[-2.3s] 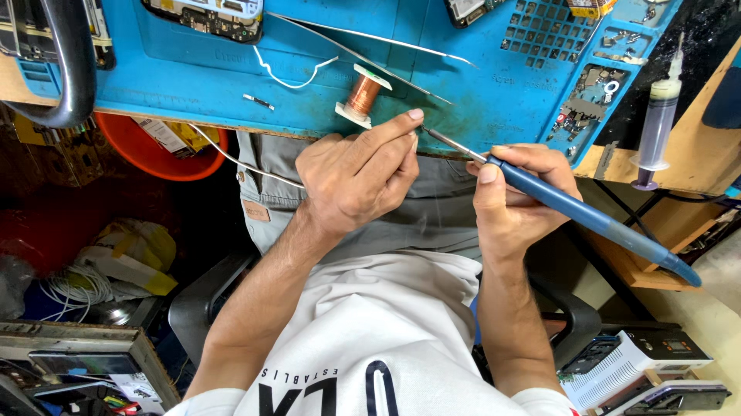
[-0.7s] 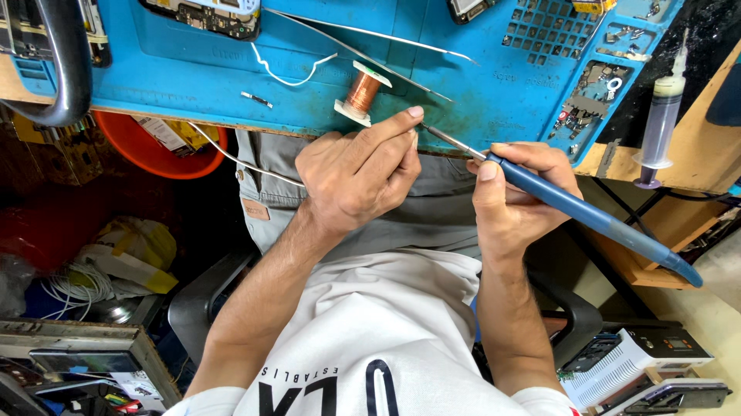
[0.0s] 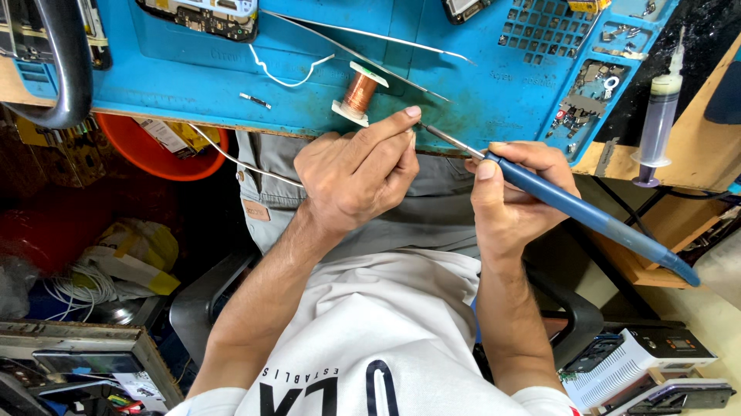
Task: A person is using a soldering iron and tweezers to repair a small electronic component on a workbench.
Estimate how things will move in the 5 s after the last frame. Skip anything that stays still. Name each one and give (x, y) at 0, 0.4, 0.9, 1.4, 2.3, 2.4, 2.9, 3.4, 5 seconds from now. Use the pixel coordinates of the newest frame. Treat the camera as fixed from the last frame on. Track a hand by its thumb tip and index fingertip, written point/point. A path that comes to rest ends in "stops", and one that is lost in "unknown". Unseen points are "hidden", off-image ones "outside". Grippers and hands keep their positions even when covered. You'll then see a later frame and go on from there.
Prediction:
blue soldering iron: (559, 200) (552, 195) (479, 191) (469, 192) (537, 253) (548, 274) (569, 340) (630, 345) outside
copper wire spool: (360, 94) (360, 94) (360, 94) (360, 94) (366, 153) (356, 159) (362, 154) (411, 290) (359, 314)
tiny dark electronic component: (417, 125) (419, 125) (422, 134) (421, 148) (492, 182) (496, 204) (506, 269) (576, 262) (615, 355)
left hand: (408, 133)/(413, 135) (409, 132)/(415, 134) (416, 143)/(415, 143) (415, 150)/(419, 151) (372, 176)/(347, 114) (367, 177)/(337, 127) (380, 160)/(370, 159) (423, 319)/(432, 290) (359, 352)/(340, 334)
right hand: (489, 161)/(505, 153) (506, 163)/(520, 147) (425, 155)/(445, 150) (428, 149)/(441, 149) (491, 181)/(536, 218) (500, 201)/(543, 244) (502, 268)/(545, 314) (568, 258)/(625, 308) (618, 351)/outside

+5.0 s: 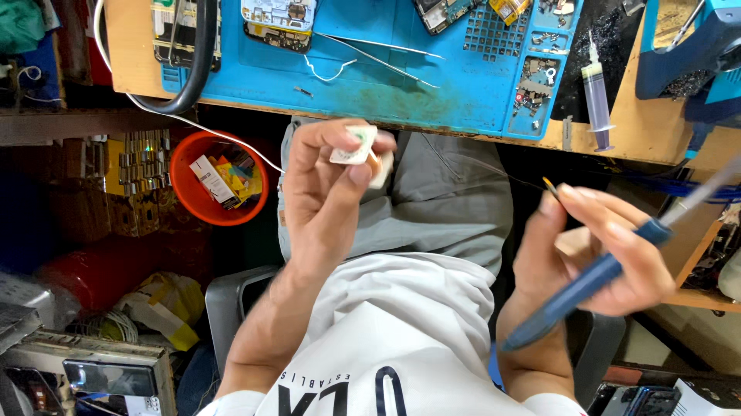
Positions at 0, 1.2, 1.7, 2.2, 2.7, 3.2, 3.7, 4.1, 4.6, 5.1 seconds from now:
blue soldering iron: (619, 260) hidden hidden (601, 210) (511, 177) (463, 151) (470, 156) (474, 175) (483, 168) (463, 131)
copper wire spool: (364, 155) hidden hidden (378, 11) (360, 27) stops
tiny dark electronic component: (551, 187) hidden hidden (531, 156) (465, 122) (437, 109) (427, 91) stops
left hand: (362, 165)/(350, 150) (459, 346)/(452, 308) (431, 308)/(445, 277) (385, 19)/(383, 5) (423, 128)/(431, 136) (390, 99)/(385, 88) (404, 113)/(401, 108) (411, 124)/(412, 121) (421, 137)/(427, 133) (430, 154)/(432, 153)

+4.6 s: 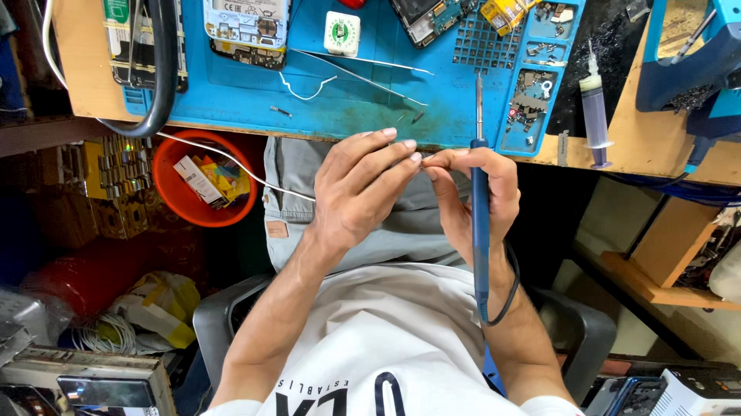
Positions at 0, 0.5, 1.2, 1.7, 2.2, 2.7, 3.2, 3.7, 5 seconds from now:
blue soldering iron: (479, 194) (457, 152) (435, 159) (439, 158) (446, 154) (450, 143) (453, 153) (474, 157) (597, 167)
left hand: (413, 164)/(419, 160) (423, 180)/(425, 178) (407, 175)/(411, 172) (402, 142)/(402, 138) (371, 119)/(378, 117) (411, 130)/(413, 125) (408, 127)/(412, 123) (407, 121)/(407, 120) (401, 122)/(402, 126)
right hand: (432, 165)/(457, 158) (431, 124)/(435, 112) (418, 124)/(414, 117) (424, 126)/(421, 117) (424, 125)/(424, 115) (429, 119)/(427, 107) (422, 127)/(427, 118) (444, 127)/(452, 118) (566, 122)/(588, 126)

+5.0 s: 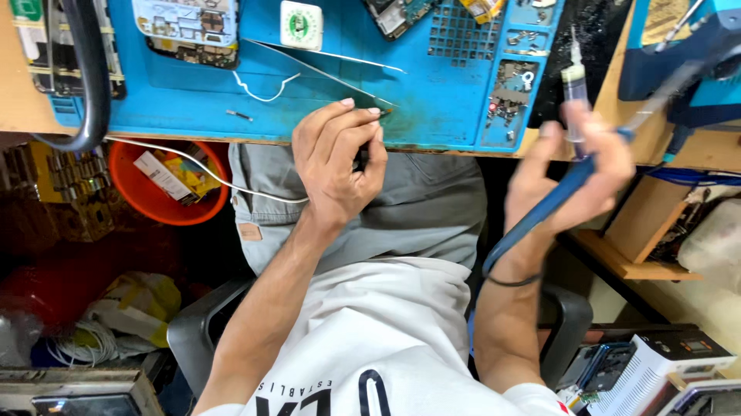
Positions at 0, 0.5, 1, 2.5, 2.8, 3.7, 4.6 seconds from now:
blue soldering iron: (582, 173) (584, 185) (481, 196) (482, 199) (490, 188) (496, 167) (449, 148)
flux syringe: (575, 95) (543, 133) (442, 161) (442, 164) (446, 157) (446, 131) (402, 107)
tiny dark electronic component: (383, 113) (384, 112) (382, 113) (383, 113) (383, 113) (390, 119) (387, 128)
left hand: (375, 126)/(377, 130) (378, 123)/(379, 129) (378, 122)/(381, 126) (374, 121)/(379, 127) (374, 121)/(378, 126) (385, 137)/(387, 135) (390, 136)/(389, 135)
right hand: (551, 124)/(573, 131) (561, 160)/(583, 154) (428, 168)/(460, 166) (428, 173)/(467, 169) (433, 164)/(479, 161) (450, 152)/(487, 143) (420, 129)/(446, 129)

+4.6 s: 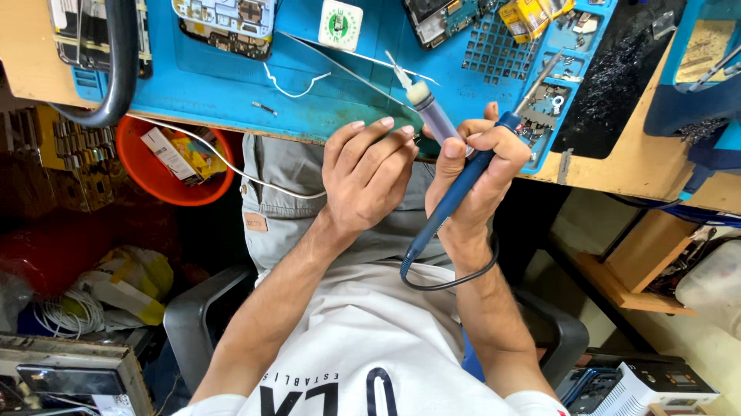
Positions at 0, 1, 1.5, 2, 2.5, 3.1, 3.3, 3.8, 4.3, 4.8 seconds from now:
blue soldering iron: (478, 164) (480, 164) (481, 163) (539, 195) (531, 220) (529, 220) (526, 219) (636, 218) (611, 282) (540, 227)
flux syringe: (433, 116) (430, 119) (428, 121) (491, 151) (478, 173) (474, 174) (470, 174) (616, 140) (609, 130) (609, 130)
right hand: (452, 142)/(476, 144) (454, 144)/(473, 145) (455, 146)/(472, 147) (507, 177)/(536, 179) (477, 180)/(519, 203) (476, 182)/(519, 205) (471, 182)/(516, 205) (615, 174)/(636, 197) (629, 261)/(641, 222) (521, 199)/(521, 177)

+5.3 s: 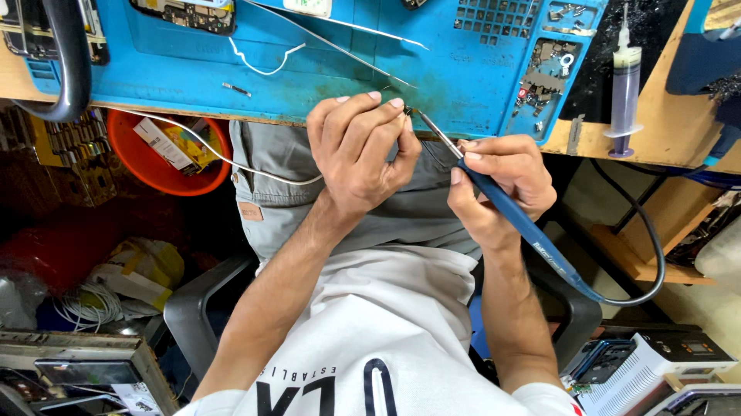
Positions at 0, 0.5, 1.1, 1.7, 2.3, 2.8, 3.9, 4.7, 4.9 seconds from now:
blue soldering iron: (506, 206) (501, 202) (500, 202) (491, 208) (505, 203) (500, 204) (548, 170) (540, 178) (537, 179)
right hand: (451, 166)/(470, 161) (451, 162)/(470, 157) (444, 161)/(464, 156) (439, 164)/(457, 161) (449, 162)/(470, 155) (445, 160)/(466, 157) (467, 139)/(484, 129) (465, 143)/(482, 134) (465, 143)/(483, 136)

